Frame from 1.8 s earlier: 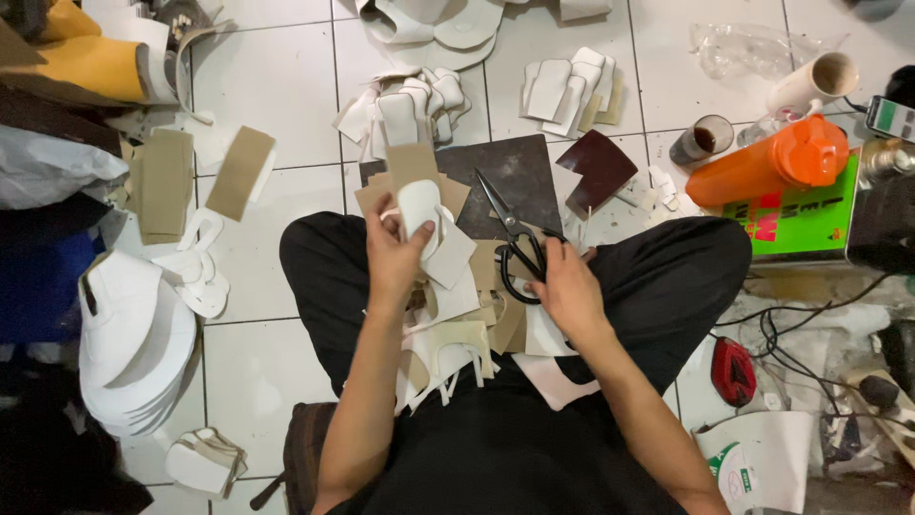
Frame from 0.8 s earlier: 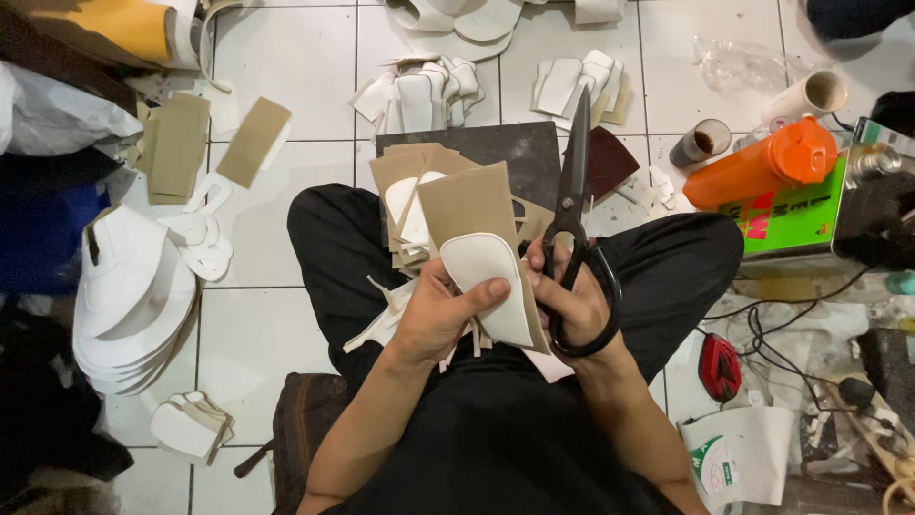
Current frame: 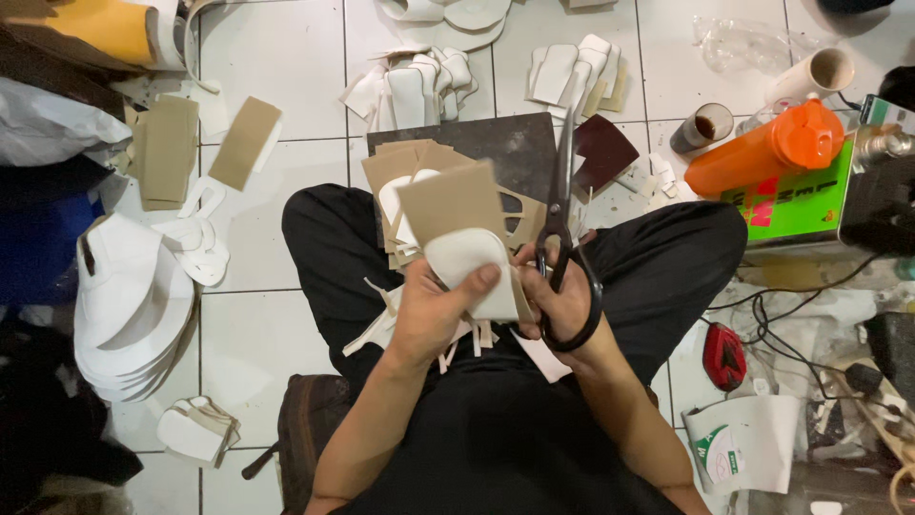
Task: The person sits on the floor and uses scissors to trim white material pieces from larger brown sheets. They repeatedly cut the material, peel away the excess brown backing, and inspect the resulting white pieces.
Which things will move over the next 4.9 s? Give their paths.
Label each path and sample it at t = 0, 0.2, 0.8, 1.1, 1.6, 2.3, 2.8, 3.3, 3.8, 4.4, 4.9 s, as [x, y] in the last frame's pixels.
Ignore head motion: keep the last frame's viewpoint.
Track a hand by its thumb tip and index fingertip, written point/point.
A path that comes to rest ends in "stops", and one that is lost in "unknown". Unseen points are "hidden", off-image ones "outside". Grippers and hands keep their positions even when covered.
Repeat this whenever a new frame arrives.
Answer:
large black scissors: [559, 236] [539, 286] [526, 312] [543, 315] [546, 320] [557, 326] [535, 334] [531, 350] [524, 354] [528, 317] [531, 321]
white piece with brown backing: [470, 267] [447, 260] [469, 273] [484, 270] [488, 275] [503, 284] [466, 293] [440, 305] [435, 315] [453, 230] [450, 256]
left hand: [503, 267]/[497, 254] [469, 244]/[452, 207] [481, 259]/[453, 196] [498, 261]/[460, 222] [500, 258]/[474, 218] [516, 269]/[488, 228] [482, 259]/[486, 242] [478, 284]/[452, 290] [482, 307]/[426, 301] [459, 228]/[429, 194] [466, 255]/[448, 226]
right hand: [532, 271]/[519, 267] [563, 321]/[506, 297] [565, 372]/[491, 332] [570, 367]/[497, 337] [586, 373]/[497, 320] [599, 383]/[511, 372] [580, 402]/[535, 378] [572, 413]/[540, 387] [569, 415]/[543, 398] [541, 378]/[514, 353] [578, 399]/[512, 360]

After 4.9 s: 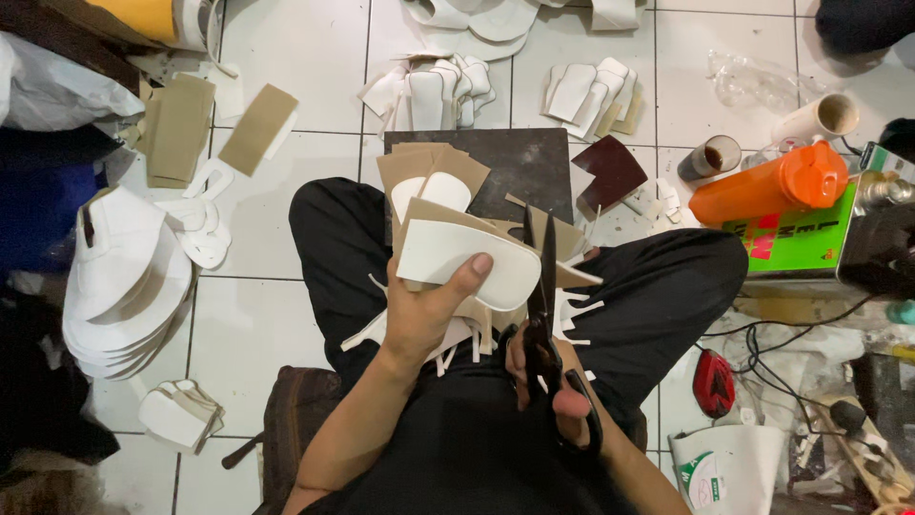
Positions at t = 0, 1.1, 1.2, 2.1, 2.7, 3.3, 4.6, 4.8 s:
large black scissors: [543, 332] [536, 364] [536, 364] [533, 227] [536, 213] stops
white piece with brown backing: [467, 260] [440, 259] [440, 258] [462, 229] [514, 254] [515, 276] [507, 292] [498, 277]
left hand: [484, 261]/[468, 231] [477, 275]/[462, 223] [477, 274]/[462, 234] [492, 248]/[483, 203] [492, 244]/[452, 184] [507, 279]/[509, 266] [504, 286]/[514, 289] [523, 296]/[516, 282]
right hand: [586, 413]/[517, 370] [596, 437]/[544, 418] [583, 434]/[548, 418] [530, 256]/[552, 240] [538, 257]/[533, 252] [575, 233]/[561, 243] [512, 237]/[522, 246] [507, 230]/[523, 232]

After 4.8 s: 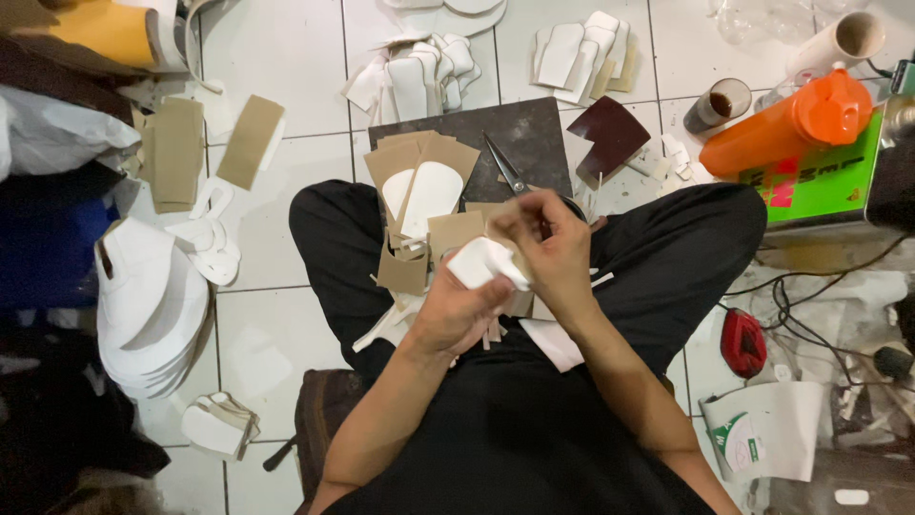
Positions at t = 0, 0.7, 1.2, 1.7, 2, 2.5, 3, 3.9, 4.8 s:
left hand: [516, 279]/[507, 266] [463, 253]/[484, 237] [531, 263]/[499, 265] [517, 269]/[505, 274] [504, 260]/[502, 267] [493, 263]/[510, 251] [483, 257]/[494, 256] [484, 261]/[492, 265] [466, 249]/[482, 234]
right hand: [493, 212]/[512, 212] [528, 231]/[519, 234] [503, 251]/[508, 239] [525, 227]/[511, 244] [526, 249]/[523, 248] [516, 249]/[525, 221] [513, 250]/[512, 260] [501, 262]/[519, 245] [501, 259]/[516, 218]

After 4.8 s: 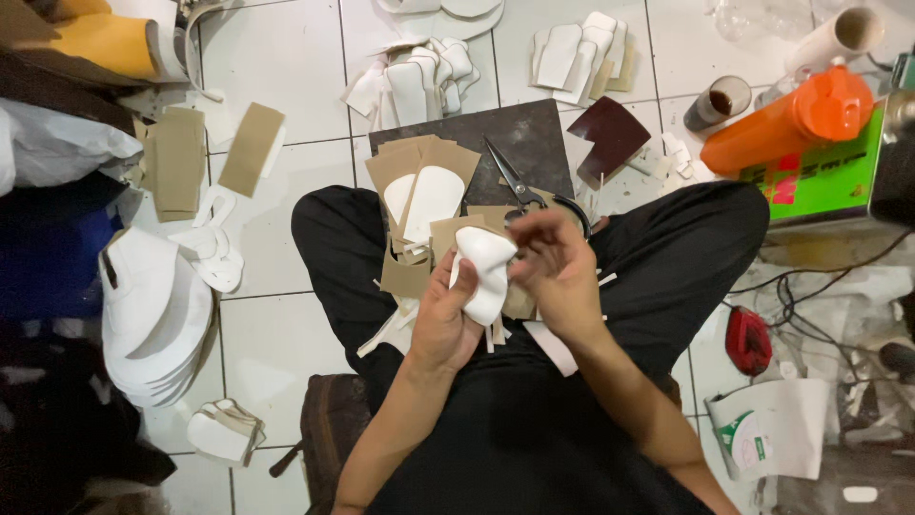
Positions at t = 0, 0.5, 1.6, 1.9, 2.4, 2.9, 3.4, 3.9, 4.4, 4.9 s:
white piece with brown backing: [485, 270] [486, 275] [496, 262] [500, 269] [503, 280] [497, 273] [498, 281] [504, 271] [507, 272] [499, 268]
left hand: [469, 255]/[485, 239] [477, 260]/[480, 249] [493, 263]/[485, 270] [505, 268]/[498, 255] [481, 262]/[492, 248] [484, 253]/[490, 235] [498, 265]/[492, 255] [496, 258]/[492, 244] [489, 279]/[487, 218] [485, 246]/[482, 245]
right hand: [504, 265]/[518, 223] [510, 250]/[514, 244] [530, 251]/[533, 245] [520, 256]/[517, 234] [527, 262]/[536, 266] [499, 271]/[519, 256] [504, 282]/[517, 271] [512, 272]/[516, 256] [533, 244]/[544, 241] [502, 260]/[514, 237]

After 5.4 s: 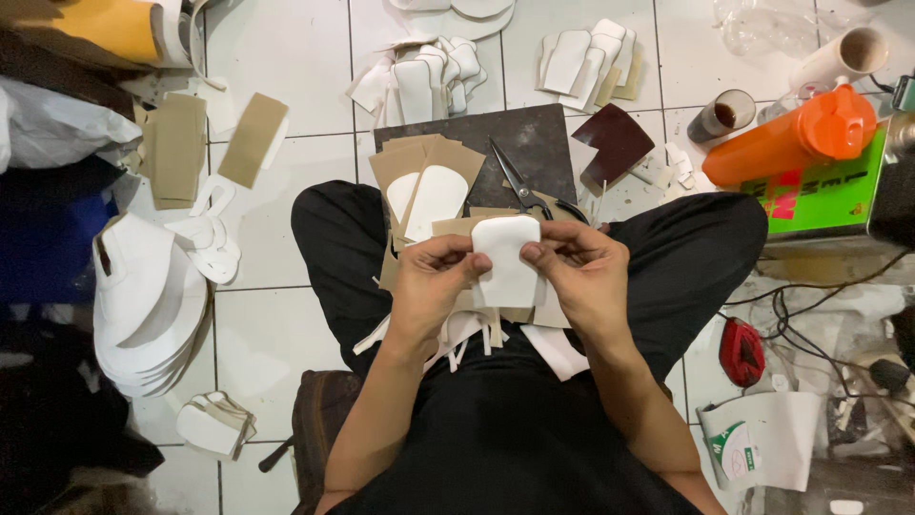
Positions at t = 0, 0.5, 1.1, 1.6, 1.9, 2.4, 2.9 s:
large black scissors: [528, 199] [528, 199] [528, 199] [528, 199] [528, 199] [530, 203] [573, 214]
white piece with brown backing: [506, 260] [514, 239] [526, 209] [579, 67] [587, 65] stops
white piece with brown backing: [436, 200] [436, 200] [436, 200] [446, 186] [439, 183] [434, 188] [444, 253]
left hand: [499, 252]/[489, 251] [525, 262]/[517, 258] [526, 252]/[532, 275] [453, 200]/[421, 167] [439, 178]/[428, 178] [422, 180]/[290, 146] [456, 244]/[437, 190]
right hand: [523, 246]/[534, 227] [517, 247]/[524, 207] [520, 228]/[526, 206] [580, 102]/[595, 78] [594, 109]/[614, 98] [541, 236]/[567, 207] [532, 247]/[543, 239]

